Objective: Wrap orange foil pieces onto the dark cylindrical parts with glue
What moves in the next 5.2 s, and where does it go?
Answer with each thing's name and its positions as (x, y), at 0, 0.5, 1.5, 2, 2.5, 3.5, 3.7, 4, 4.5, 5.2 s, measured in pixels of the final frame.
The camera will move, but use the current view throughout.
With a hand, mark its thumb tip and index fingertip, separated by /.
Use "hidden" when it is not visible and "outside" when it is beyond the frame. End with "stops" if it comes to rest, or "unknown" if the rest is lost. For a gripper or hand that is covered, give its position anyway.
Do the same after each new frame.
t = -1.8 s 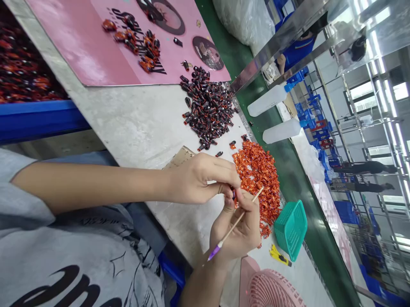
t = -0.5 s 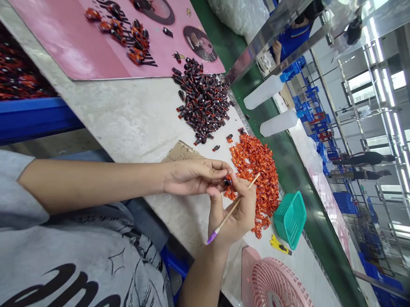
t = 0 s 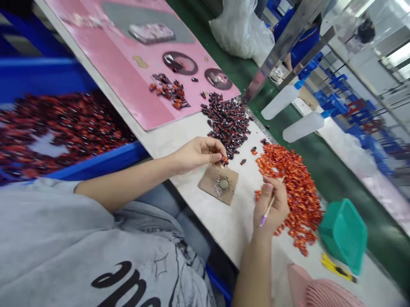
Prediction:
wooden glue stick with purple end: (272, 203) (260, 204) (248, 189) (246, 189) (246, 190) (252, 193) (250, 194) (247, 196) (255, 192) (254, 195)
dark cylindrical part with orange piece attached: (224, 160) (159, 92) hidden hidden hidden hidden hidden hidden hidden hidden
dark cylindrical part: hidden hidden hidden (205, 172) (209, 174) (213, 177) (213, 176) (211, 177) (213, 187) (212, 184)
left hand: (227, 163)/(221, 157) (168, 99)/(168, 88) (207, 163)/(208, 162) (209, 171)/(212, 169) (212, 172)/(211, 173) (215, 177)/(214, 172) (215, 175)/(214, 172) (215, 176)/(213, 174) (217, 190)/(217, 184) (215, 184)/(218, 181)
right hand: (266, 183)/(261, 179) (265, 182)/(252, 169) (230, 182)/(225, 186) (229, 180)/(224, 186) (228, 181)/(223, 186) (233, 179)/(225, 182) (228, 181)/(221, 181) (225, 181)/(216, 184) (225, 183)/(216, 195) (232, 182)/(220, 185)

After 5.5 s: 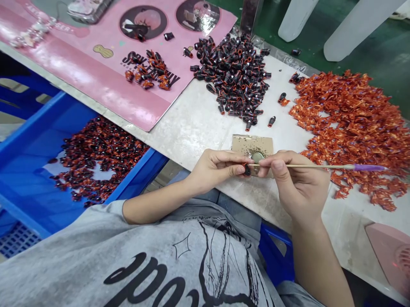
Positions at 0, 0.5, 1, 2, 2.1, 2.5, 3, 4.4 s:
wooden glue stick with purple end: (320, 166) (317, 165) (369, 167) hidden hidden hidden hidden hidden
right hand: (271, 158)/(259, 169) (269, 158)/(257, 168) (339, 142)/(343, 161) unknown

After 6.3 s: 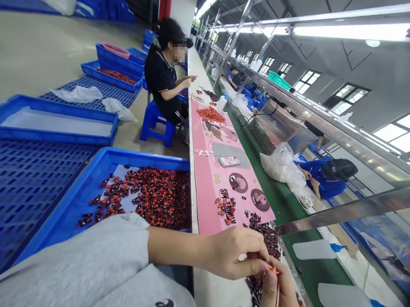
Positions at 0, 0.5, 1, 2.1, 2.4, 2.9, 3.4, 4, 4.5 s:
wooden glue stick with purple end: hidden (226, 273) (225, 297) (213, 295) (212, 296) (210, 294) stops
dark cylindrical part: (268, 267) (219, 247) (222, 271) (208, 273) stops
small orange foil piece: (274, 270) (224, 253) (225, 276) (210, 278) stops
left hand: (269, 273)/(262, 272) (214, 248)/(220, 248) (217, 278)/(216, 272) (197, 279)/(201, 273) stops

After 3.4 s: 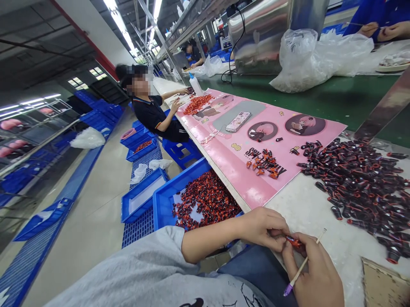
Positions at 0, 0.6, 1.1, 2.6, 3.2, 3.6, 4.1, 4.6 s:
wooden glue stick with purple end: (304, 263) (304, 264) (304, 264) (304, 261) (305, 262) outside hidden hidden
dark cylindrical part: (290, 239) (289, 239) (290, 241) (291, 237) (293, 239) (295, 254) outside (293, 229)
small orange foil piece: (296, 243) (296, 243) (296, 246) (297, 242) (299, 243) (304, 261) outside (301, 236)
left hand: (287, 244)/(286, 241) (286, 244)/(286, 242) (288, 247)/(287, 244) (283, 241)/(285, 239) (281, 243)/(288, 241) (289, 260)/(288, 257) outside (291, 228)/(301, 232)
right hand: (287, 243)/(290, 237) (288, 242)/(289, 238) (287, 243)/(288, 238) (289, 245)/(286, 236) (291, 245)/(289, 237) (295, 260)/(294, 253) outside unknown

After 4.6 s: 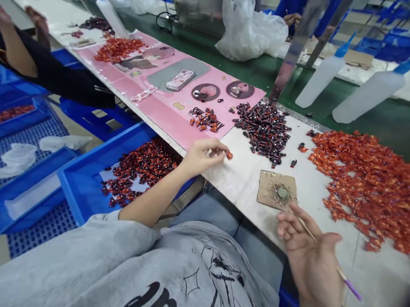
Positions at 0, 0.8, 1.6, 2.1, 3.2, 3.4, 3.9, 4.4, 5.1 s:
wooden glue stick with purple end: (327, 256) (368, 225) (322, 211) (326, 216) (319, 230) (324, 234) (353, 227) (399, 212) (342, 220)
dark cylindrical part: hidden hidden hidden (270, 195) (272, 194) (274, 199) (276, 209) (276, 204) (273, 193)
left hand: (224, 152)/(230, 154) (252, 151)/(256, 156) (252, 148)/(253, 152) (275, 192)/(270, 186) (279, 195)/(273, 190) (280, 203)/(274, 197) (282, 210)/(278, 206) (280, 203)/(276, 198) (277, 192)/(274, 189)
right hand: (340, 229)/(287, 205) (339, 203)/(355, 204) (300, 201)/(302, 198) (298, 201)/(301, 199) (289, 205)/(282, 215) (286, 206)/(286, 225) (320, 208)/(329, 225) outside/(367, 193) (311, 199)/(307, 206)

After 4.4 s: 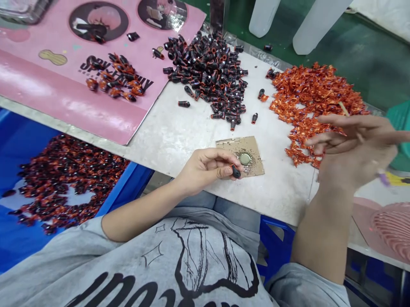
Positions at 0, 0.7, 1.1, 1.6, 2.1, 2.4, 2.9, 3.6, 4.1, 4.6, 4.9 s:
wooden glue stick with purple end: (364, 143) (305, 168) (297, 171) (282, 193) (291, 194) (297, 189) (291, 189) (368, 164) (303, 139) (316, 144) (324, 148)
dark cylindrical part: (236, 172) (231, 161) (232, 160) (233, 160) (236, 167) (238, 168) (237, 169) (239, 168) (236, 170) (237, 173) (238, 178)
left hand: (239, 170)/(236, 164) (234, 159)/(233, 154) (235, 158)/(234, 154) (236, 158)/(235, 154) (240, 165)/(238, 160) (242, 167)/(239, 159) (242, 169)/(240, 161) (241, 167)/(239, 160) (239, 169)/(236, 162) (240, 174)/(239, 165) (242, 179)/(240, 171)
right hand: (396, 126)/(332, 129) (275, 153)/(271, 162) (275, 163)/(272, 171) (264, 176)/(257, 189) (265, 178)/(266, 196) (279, 174)/(271, 188) (268, 177)/(262, 186) outside/(367, 132) (288, 140)/(283, 135) (290, 137)/(294, 145) (300, 144)/(300, 144)

